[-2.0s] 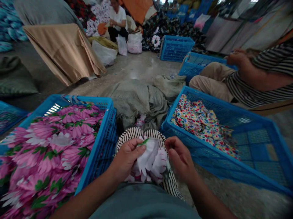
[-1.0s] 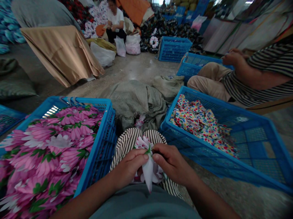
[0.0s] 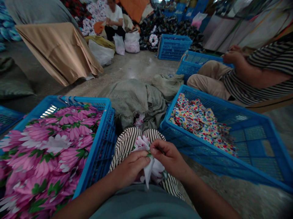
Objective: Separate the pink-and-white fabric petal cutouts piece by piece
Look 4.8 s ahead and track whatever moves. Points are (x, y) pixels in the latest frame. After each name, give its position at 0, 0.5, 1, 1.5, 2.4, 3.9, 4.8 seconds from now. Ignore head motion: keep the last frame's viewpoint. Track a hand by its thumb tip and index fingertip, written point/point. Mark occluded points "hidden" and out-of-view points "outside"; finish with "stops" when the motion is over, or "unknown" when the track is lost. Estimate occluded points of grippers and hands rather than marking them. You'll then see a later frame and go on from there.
pink-and-white fabric petal cutout: (148, 168) (151, 166) (152, 165) (152, 160) (147, 152) (145, 145) hidden
small dark thread snips: hidden (159, 153) (186, 132) (169, 146) hidden hidden (173, 140)
left hand: (151, 158)/(149, 167) (154, 157)/(149, 168) (150, 156)/(149, 167) (151, 156)/(153, 164) (146, 151)/(142, 140) (141, 140)/(143, 140) (86, 150)/(86, 143)
right hand: (151, 148)/(154, 155) (153, 152)/(154, 157) (177, 129)/(177, 135) (159, 145)/(159, 147) (155, 145)/(156, 150) (157, 137)/(156, 144) (168, 139)/(168, 144)

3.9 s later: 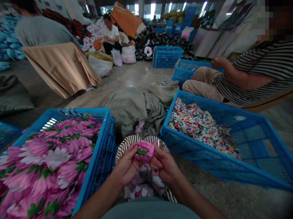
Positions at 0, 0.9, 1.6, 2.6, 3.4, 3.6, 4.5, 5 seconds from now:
pink-and-white fabric petal cutout: hidden hidden (138, 161) (143, 163) (138, 161) (137, 161) (138, 162) (147, 151)
left hand: (140, 147)/(142, 147) (86, 162)/(86, 154) (133, 150)/(132, 150) (140, 154)/(134, 155) (133, 148)/(131, 152) (124, 144)/(130, 148) unknown
right hand: (155, 143)/(154, 151) (166, 144)/(167, 150) (150, 159)/(147, 159) (150, 155)/(151, 158) (148, 159)/(148, 162) (149, 158)/(149, 160) (148, 154)/(150, 156) (148, 162)/(147, 161)

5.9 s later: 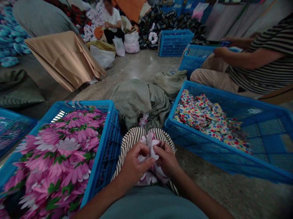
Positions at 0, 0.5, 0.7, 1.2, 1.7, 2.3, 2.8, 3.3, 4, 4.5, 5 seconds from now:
small dark thread snips: hidden hidden hidden hidden hidden hidden hidden hidden (177, 142) (171, 144) (164, 145)
left hand: (151, 155)/(147, 154) (153, 155)/(148, 155) (150, 152)/(149, 157) (149, 151)/(150, 156) (148, 148)/(148, 153) (147, 145)/(147, 147) (145, 146)/(145, 149) (142, 138)/(144, 140) unknown
right hand: (153, 145)/(154, 147) (153, 147)/(153, 150) (154, 145)/(154, 150) (152, 144)/(154, 150) (153, 147)/(153, 148) (150, 151)/(151, 153) (148, 143)/(149, 143) (156, 141)/(155, 150) (175, 140)/(175, 147) (167, 141)/(167, 148) (149, 147)/(149, 147)

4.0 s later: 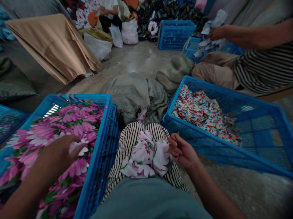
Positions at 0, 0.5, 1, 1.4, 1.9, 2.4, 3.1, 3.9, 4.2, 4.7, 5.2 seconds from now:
pink-and-white fabric petal cutout: hidden (144, 149) (149, 149) (144, 150) (144, 157) (144, 161) (146, 166) (150, 152) (149, 150) (150, 152) (147, 146)
small dark thread snips: (177, 136) (171, 138) (164, 140) (158, 141) (161, 140) (164, 139) (153, 143) hidden hidden hidden hidden
right hand: (174, 135)/(175, 141) (167, 135)/(166, 142) (149, 141)/(149, 142) (150, 143)/(151, 147) (147, 145)/(148, 147) (156, 138)/(156, 142) (154, 144)/(147, 148) (154, 142)/(153, 142) (156, 140)/(155, 141) (154, 150)/(154, 146) (155, 147)/(150, 145)

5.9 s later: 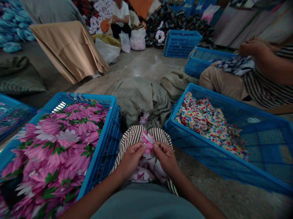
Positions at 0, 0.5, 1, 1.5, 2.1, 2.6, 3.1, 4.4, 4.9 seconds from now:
pink-and-white fabric petal cutout: hidden hidden hidden hidden hidden (125, 160) (145, 152) (144, 166) (146, 162)
left hand: (147, 146)/(149, 153) (146, 151)/(148, 154) (146, 148)/(146, 150) (137, 136)/(142, 138) (83, 130)/(79, 128) (124, 157)/(121, 161) (140, 149)/(138, 138) (146, 152)/(145, 149) (146, 151)/(144, 148)
right hand: (154, 144)/(153, 153) (144, 149)/(145, 146) (149, 144)/(150, 147) (155, 142)/(152, 151) (166, 140)/(165, 145) (158, 141)/(155, 147) (149, 145)/(149, 142) (151, 155)/(149, 161) (156, 155)/(156, 150)

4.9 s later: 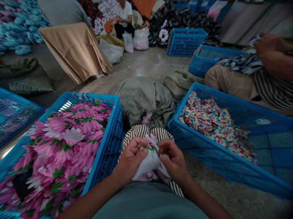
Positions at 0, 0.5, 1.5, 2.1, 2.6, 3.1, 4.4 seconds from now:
pink-and-white fabric petal cutout: (148, 161) (150, 152) (146, 150) (147, 152) (147, 152) (148, 151) (150, 151)
left hand: (149, 150)/(146, 148) (138, 145)/(139, 144) (143, 148)/(149, 145) (143, 152)/(149, 146) (143, 152)/(150, 148) (143, 153)/(148, 151) (143, 142)/(139, 134)
right hand: (159, 155)/(158, 150) (160, 157)/(158, 159) (149, 149)/(146, 152) (150, 152)/(147, 151) (154, 153)/(152, 158) (152, 145)/(153, 150) (153, 145)/(154, 149)

